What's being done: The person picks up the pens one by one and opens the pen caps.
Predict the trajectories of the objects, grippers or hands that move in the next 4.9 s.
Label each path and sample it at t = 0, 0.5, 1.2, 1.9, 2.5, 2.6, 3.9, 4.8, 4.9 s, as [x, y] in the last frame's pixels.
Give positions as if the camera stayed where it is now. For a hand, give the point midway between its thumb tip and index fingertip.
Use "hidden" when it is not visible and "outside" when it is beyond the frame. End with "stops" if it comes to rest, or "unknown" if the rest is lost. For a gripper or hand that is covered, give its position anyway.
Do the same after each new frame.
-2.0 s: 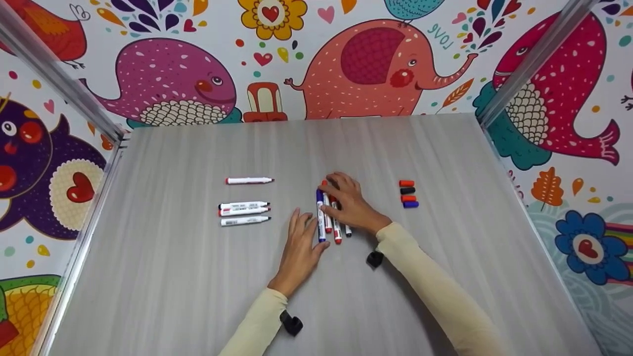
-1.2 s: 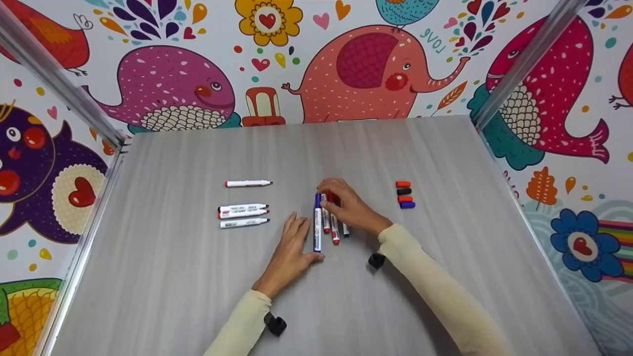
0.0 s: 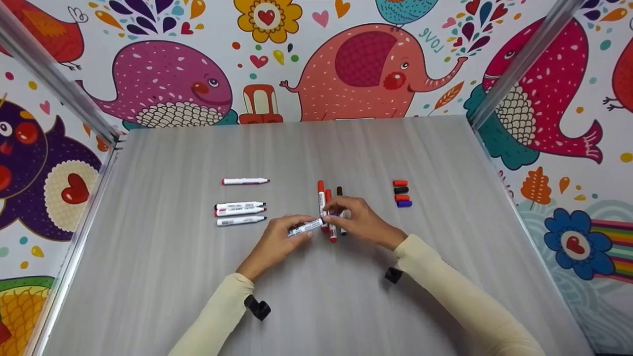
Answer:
white marker with blue end: [306, 227] [311, 229] [317, 231] [318, 233] [318, 234] [317, 232] [292, 234] [259, 233] [257, 233]
blue marker cap: [329, 220] [337, 225] [337, 227] [335, 230] [336, 230] [338, 225] [360, 216] [382, 214] [385, 214]
left hand: [315, 232] [318, 234] [325, 237] [327, 239] [325, 238] [324, 237] [294, 241] [261, 238] [258, 239]
right hand: [323, 222] [325, 236] [326, 237] [328, 240] [330, 237] [333, 232] [355, 222] [380, 222] [382, 222]

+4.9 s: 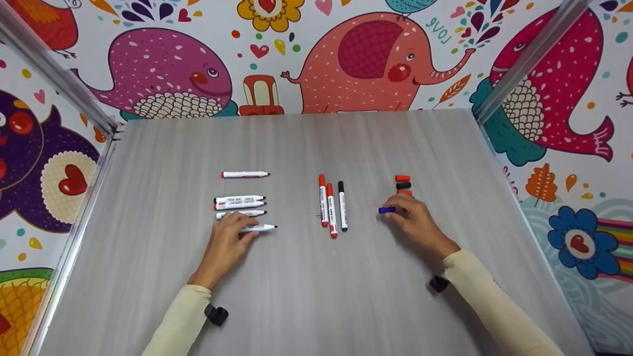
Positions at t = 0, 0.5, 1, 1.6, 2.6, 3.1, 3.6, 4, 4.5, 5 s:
white marker with blue end: [256, 227] [248, 229] [245, 226] [246, 221] [248, 216] [250, 216] [238, 216] stops
blue marker cap: [387, 210] [396, 210] [402, 208] [408, 205] stops
left hand: [258, 233] [249, 235] [246, 231] [246, 226] [247, 220] [250, 228] [276, 233] [293, 232] [307, 229] [316, 226]
right hand: [384, 218] [394, 217] [400, 214] [407, 210] [406, 208] [407, 208] [399, 204] [378, 203] [356, 201] [341, 196]

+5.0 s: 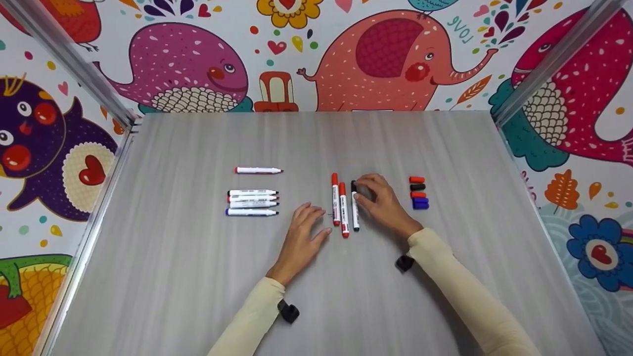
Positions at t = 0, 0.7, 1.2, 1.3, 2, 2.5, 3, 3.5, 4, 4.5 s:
white marker with red end: [335, 205] [335, 205] [335, 205] [335, 205] [334, 205] [334, 209] [334, 217] [322, 216] [322, 219] [327, 223]
red marker cap: [334, 179] [334, 179] [334, 179] [334, 179] [333, 179] [332, 182] [333, 186] [343, 192] [348, 209] [349, 223]
right hand: [354, 195] [340, 189] [336, 187] [335, 187] [332, 189] [330, 190] [329, 191] [335, 199] [338, 217] [341, 231]

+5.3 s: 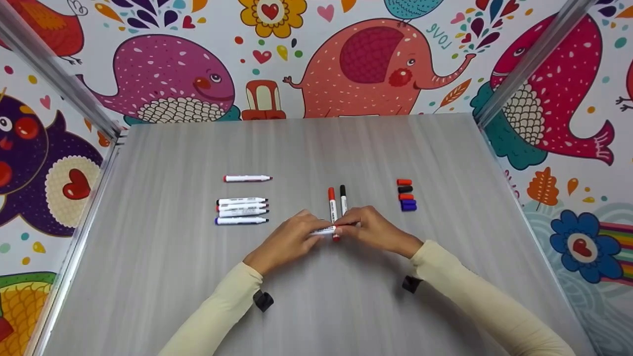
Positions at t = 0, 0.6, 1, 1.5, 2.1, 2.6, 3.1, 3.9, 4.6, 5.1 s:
white marker with red end: [321, 231] [322, 231] [322, 231] [323, 231] [322, 233] [313, 222] [300, 220] [281, 224] [259, 230] [251, 232]
red marker cap: [340, 226] [339, 228] [338, 228] [339, 228] [341, 230] [345, 216] [358, 215] [369, 217] [382, 213] [395, 213]
left hand: [329, 237] [327, 235] [328, 235] [328, 235] [326, 237] [317, 227] [302, 229] [281, 230] [260, 235] [250, 237]
right hand: [333, 237] [330, 237] [330, 238] [331, 238] [335, 236] [339, 226] [349, 226] [364, 227] [380, 222] [393, 221]

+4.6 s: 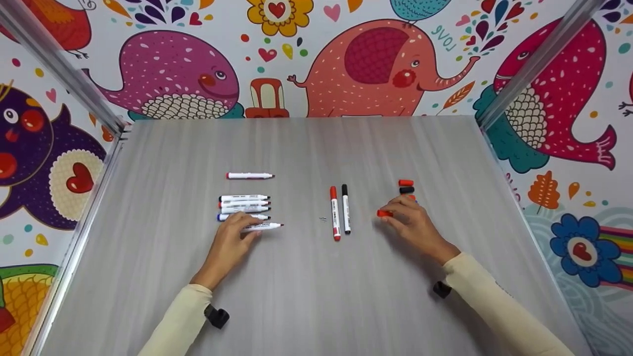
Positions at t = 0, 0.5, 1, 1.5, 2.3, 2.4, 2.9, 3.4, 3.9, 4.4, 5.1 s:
white marker with red end: [261, 226] [253, 228] [250, 227] [249, 225] [251, 222] [251, 222] [253, 221] [255, 221] [243, 220] stops
red marker cap: [384, 213] [397, 213] [405, 213] [409, 214] stops
left hand: [262, 232] [251, 234] [246, 233] [244, 232] [248, 229] [248, 229] [249, 227] [256, 227] [277, 232] [291, 234] [316, 234]
right hand: [381, 222] [394, 221] [403, 221] [407, 221] [409, 219] [410, 220] [410, 218] [406, 217] [395, 213] [380, 211] [357, 208]

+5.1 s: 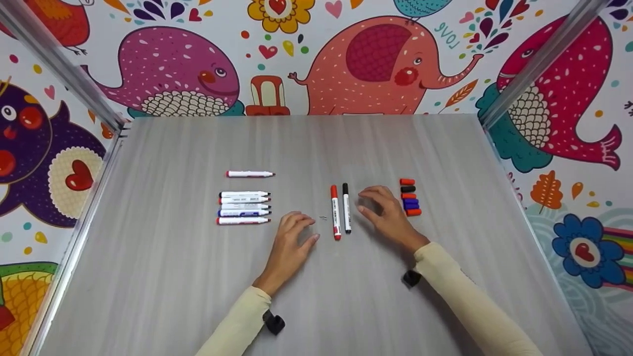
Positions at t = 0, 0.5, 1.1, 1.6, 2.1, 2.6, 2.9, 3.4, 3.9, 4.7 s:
left hand: [316, 233] [329, 235] [335, 233] [336, 234] [337, 233] [338, 234] [339, 234] [341, 232] [337, 229] [333, 223]
right hand: [358, 207] [349, 205] [341, 202] [337, 200] [334, 199] [332, 201] [332, 202] [333, 198] [340, 198] [347, 204]

